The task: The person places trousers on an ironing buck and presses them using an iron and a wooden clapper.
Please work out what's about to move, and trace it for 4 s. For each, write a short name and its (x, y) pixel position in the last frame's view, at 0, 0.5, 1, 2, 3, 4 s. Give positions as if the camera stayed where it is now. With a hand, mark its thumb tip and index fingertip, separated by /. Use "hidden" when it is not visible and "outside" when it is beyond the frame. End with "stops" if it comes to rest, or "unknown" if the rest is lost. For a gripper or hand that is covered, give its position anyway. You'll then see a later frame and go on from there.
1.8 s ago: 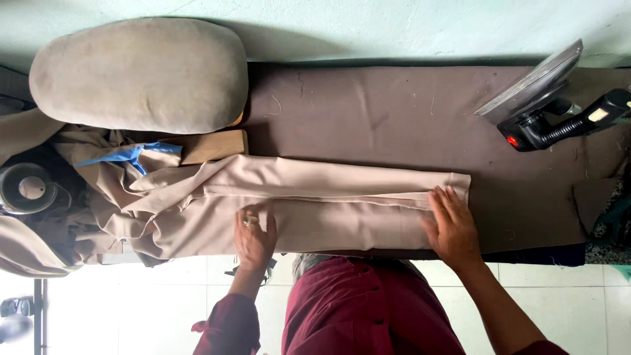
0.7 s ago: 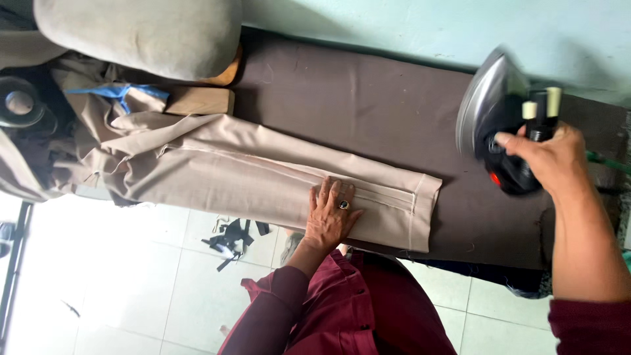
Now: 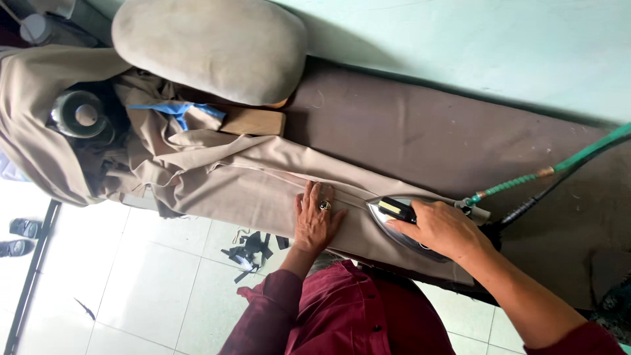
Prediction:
steam iron with black handle: (422, 227) (349, 199) (308, 184) (318, 180) (400, 208) (473, 242)
wooden clapper block: (246, 121) (246, 121) (246, 121) (230, 123) (296, 178) (281, 163)
left hand: (346, 213)/(332, 187) (297, 194)/(288, 174) (244, 179)/(237, 171) (223, 144)/(231, 114) (300, 198)/(313, 172) (286, 185)/(293, 157)
right hand: (393, 220)/(417, 220) (313, 190)/(341, 189) (268, 179)/(296, 175) (268, 177)/(299, 176) (348, 214)/(384, 212) (452, 242)/(459, 234)

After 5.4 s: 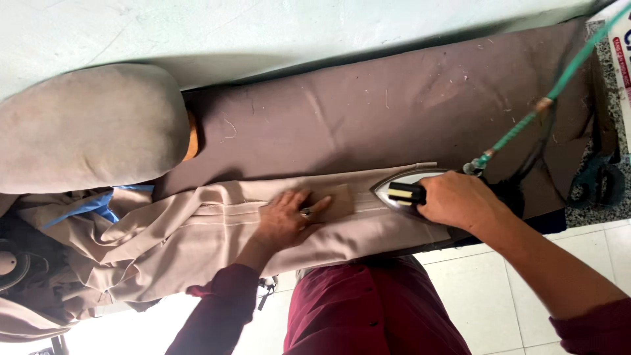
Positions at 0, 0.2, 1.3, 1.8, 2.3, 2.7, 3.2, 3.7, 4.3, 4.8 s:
beige trousers: (237, 229) (237, 229) (237, 229) (274, 225) (344, 218) (341, 214) (339, 227) (329, 221) (351, 218) (342, 224)
steam iron with black handle: (434, 195) (462, 194) (460, 101) (460, 101) (460, 101) (460, 101) (460, 101) (460, 101) (460, 101) (467, 93)
wooden clapper block: (314, 206) (340, 205) (345, 119) stops
left hand: (324, 224)/(331, 201) (351, 223)/(361, 200) (303, 178)/(300, 161) (222, 245)/(193, 231) (244, 227)/(237, 223) (221, 186)/(213, 181) (234, 260)/(232, 256) (241, 273)/(232, 283) (269, 236)/(231, 206) (307, 243)/(292, 211)
right hand: (416, 202)/(425, 192) (446, 200)/(451, 187) (462, 159)/(473, 174) (453, 174)/(467, 176) unknown

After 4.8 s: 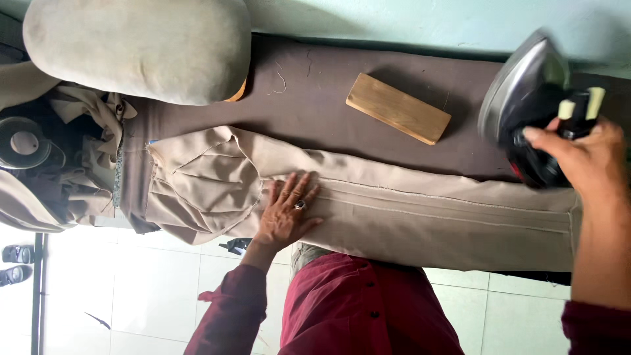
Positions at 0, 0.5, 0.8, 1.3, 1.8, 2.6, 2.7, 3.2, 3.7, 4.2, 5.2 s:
steam iron with black handle: (537, 118) (427, 212) (356, 197) (370, 194) (306, 182) (290, 185) (275, 177) (419, 206) (497, 221) (475, 223) (386, 199)
wooden clapper block: (398, 108) (398, 108) (398, 108) (398, 108) (398, 108) (398, 108) (398, 108) (398, 108) (391, 114) (286, 192) (261, 128)
left hand: (323, 219)/(318, 183) (304, 217)/(296, 181) (274, 191)/(270, 171) (261, 209)/(260, 150) (257, 212)/(251, 148) (267, 243)/(258, 235) (254, 232)/(240, 221) (323, 174)/(315, 148) (399, 143)/(412, 97) (298, 209)/(310, 182) (299, 190)/(297, 182)
right hand: (531, 132)/(546, 132) (391, 223)/(423, 218) (311, 206)/(340, 195) (334, 207)/(367, 193) (262, 194)/(294, 183) (236, 192)/(271, 193) (227, 191)/(262, 193) (380, 226)/(408, 213) (462, 237)/(487, 223) (449, 244)/(479, 228) (355, 210)/(376, 191)

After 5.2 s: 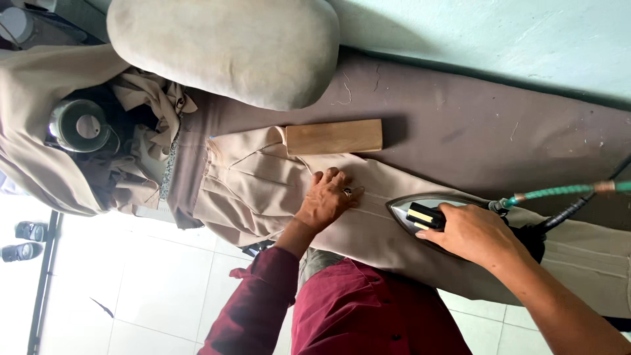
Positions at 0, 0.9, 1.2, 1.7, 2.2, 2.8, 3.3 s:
steam iron with black handle: (454, 225) (383, 205) (360, 197) (409, 218) (492, 242) (537, 254) (574, 261)
wooden clapper block: (333, 137) (333, 137) (333, 137) (339, 136) (368, 203) (362, 208) (414, 220)
left hand: (356, 204)/(355, 195) (338, 237)/(326, 215) (333, 264)/(320, 233) (343, 163)/(354, 132) (367, 223)/(386, 198) (362, 225)/(380, 204) (411, 239)/(431, 218)
right hand: (424, 232)/(443, 215) (349, 205)/(362, 200) (330, 196)/(340, 202) (377, 222)/(385, 220) (463, 242)/(471, 236) (514, 267)/(514, 261) (543, 259)/(554, 259)

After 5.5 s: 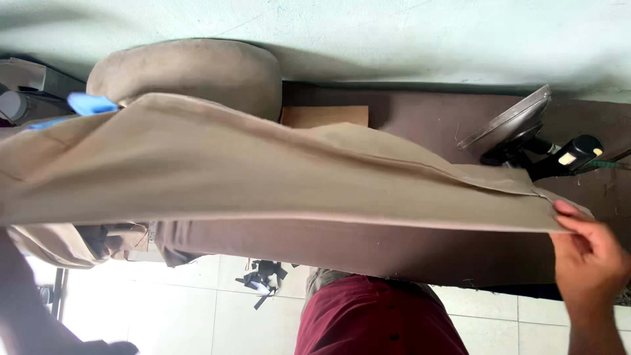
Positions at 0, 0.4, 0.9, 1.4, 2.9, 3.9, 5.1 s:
beige trousers: (276, 173) (309, 215) (303, 223) (317, 219) (325, 222) (285, 211) (265, 193)
left hand: (36, 227)/(40, 231) (174, 264)/(174, 257) (222, 218)/(227, 210) (233, 170)/(226, 164) (280, 239)/(288, 234) (235, 221)/(237, 228) (302, 211)/(287, 202)
right hand: (550, 224)/(558, 221) (480, 257)/(473, 250) (506, 226)/(518, 213) (486, 213)/(496, 212) (559, 229)/(556, 219) (434, 209)/(440, 213) (378, 122)/(373, 132)

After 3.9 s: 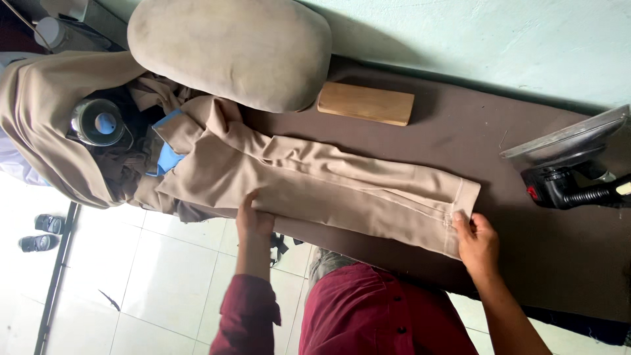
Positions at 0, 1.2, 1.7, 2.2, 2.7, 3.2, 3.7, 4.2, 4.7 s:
beige trousers: (306, 187) (294, 163) (300, 160) (317, 156) (314, 186) (315, 185) (312, 187) (314, 182) (291, 171)
left hand: (253, 187)/(253, 195) (322, 191)/(309, 179) (295, 178)/(299, 164) (261, 165)/(271, 149) (272, 220)/(287, 201) (374, 250)/(383, 219) (274, 191)/(266, 186) (333, 214)/(339, 200) (331, 204)/(317, 195)
right hand: (457, 214)/(462, 219) (432, 110)/(424, 119) (495, 124)/(482, 125) (513, 158)/(500, 143) (465, 241)/(469, 243) (382, 267)/(389, 229) (376, 255)/(382, 229) (456, 235)/(475, 240) (372, 107)/(369, 109)

